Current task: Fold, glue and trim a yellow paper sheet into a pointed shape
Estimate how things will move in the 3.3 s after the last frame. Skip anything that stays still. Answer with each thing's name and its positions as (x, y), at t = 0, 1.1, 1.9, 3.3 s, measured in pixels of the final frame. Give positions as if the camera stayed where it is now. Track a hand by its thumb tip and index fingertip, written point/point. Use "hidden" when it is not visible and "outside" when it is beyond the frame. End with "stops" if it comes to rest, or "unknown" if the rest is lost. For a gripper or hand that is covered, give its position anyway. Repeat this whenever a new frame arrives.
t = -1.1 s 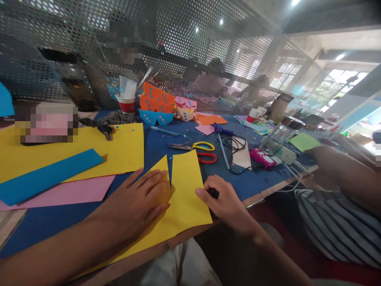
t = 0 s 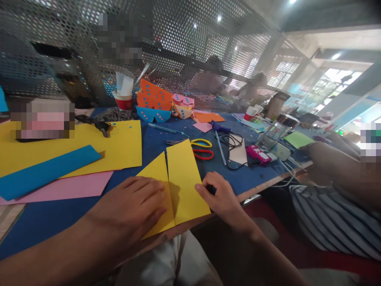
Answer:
yellow paper folded into a triangle: (149, 191) (142, 191) (141, 192) (139, 195)
left hand: (158, 204)/(167, 203) (158, 220)/(172, 209) (162, 222)/(171, 209) (137, 231)/(171, 221)
right hand: (195, 185)/(206, 194) (197, 189)/(207, 199) (199, 194)/(209, 204) (199, 194)/(209, 204)

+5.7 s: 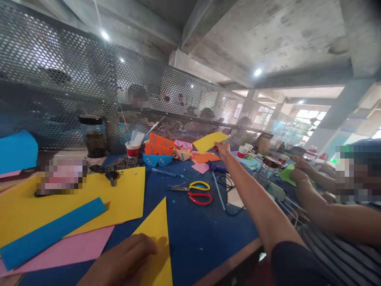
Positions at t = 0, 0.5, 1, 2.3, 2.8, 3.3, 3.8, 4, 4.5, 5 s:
yellow paper folded into a triangle: hidden hidden (152, 245) (141, 225) (127, 223) (121, 213) (127, 207) (124, 198) (122, 196) (123, 195)
rectangular yellow paper strip: (210, 141) (208, 150) (206, 158) stops

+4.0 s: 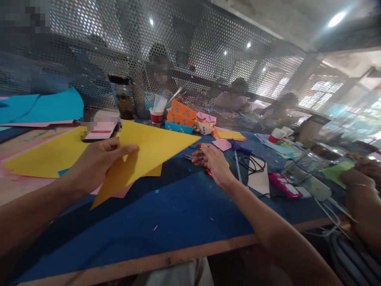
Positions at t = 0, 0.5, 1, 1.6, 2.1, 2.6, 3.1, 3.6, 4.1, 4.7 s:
tiny blue paper scrap: (157, 191) (156, 191) (158, 192) (160, 178) (161, 180) (158, 193) (158, 193) (158, 193) (158, 193) hidden
left hand: (145, 149)/(134, 149) (145, 149)/(138, 143) (140, 150)/(133, 130) (154, 169)/(155, 171) (158, 176)/(159, 180) (156, 179)/(156, 186) (156, 178)/(158, 184) (154, 181)/(157, 187) (148, 173)/(148, 179) (151, 177)/(150, 182)
right hand: (196, 143)/(196, 149) (154, 195)/(156, 192) (156, 194)/(158, 194) (158, 177)/(162, 180) (158, 178)/(163, 181) (156, 183)/(161, 186) (154, 185)/(162, 187) (159, 188)/(162, 188) (157, 189)/(157, 187) (159, 195)/(161, 195)

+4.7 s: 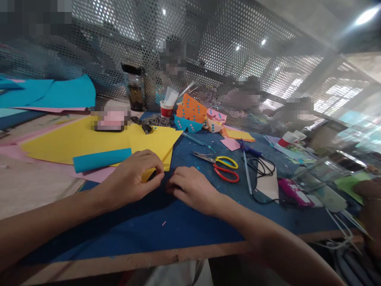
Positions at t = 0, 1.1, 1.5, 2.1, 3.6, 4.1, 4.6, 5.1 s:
left hand: (161, 172)/(159, 176) (167, 171)/(164, 174) (172, 181)/(169, 179) (175, 178)/(167, 181) (175, 180)/(171, 183) (173, 182)/(172, 180) (175, 181)/(173, 181) (176, 181)/(174, 181)
right hand: (167, 189)/(168, 190) (169, 188)/(172, 189) (168, 177)/(172, 178) (165, 176)/(170, 177) (168, 179)/(170, 178) stops

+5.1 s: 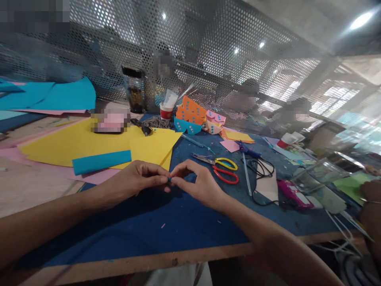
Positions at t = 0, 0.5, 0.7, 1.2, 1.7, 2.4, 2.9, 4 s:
right hand: (168, 181)/(170, 178) (166, 179)/(170, 178) (166, 179)/(170, 177) (167, 179)/(169, 177) (169, 178)/(169, 175) (168, 176)/(169, 175) (169, 176)/(169, 176) (192, 156)/(186, 151)

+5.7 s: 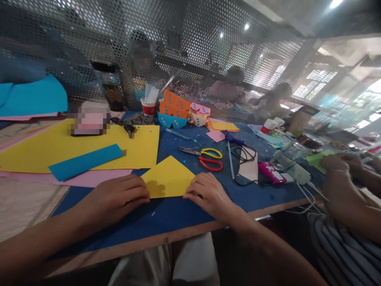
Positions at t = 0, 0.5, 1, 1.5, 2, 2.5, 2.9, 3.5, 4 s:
left hand: (146, 195)/(146, 201) (147, 191)/(144, 198) (148, 192)/(142, 195) (145, 194)/(140, 196) (143, 193)/(141, 195) (140, 192)/(144, 195) (136, 194)/(159, 195) (132, 192)/(158, 196) (136, 198)/(159, 197)
right hand: (181, 195)/(186, 195) (184, 193)/(189, 194) (185, 193)/(192, 194) stops

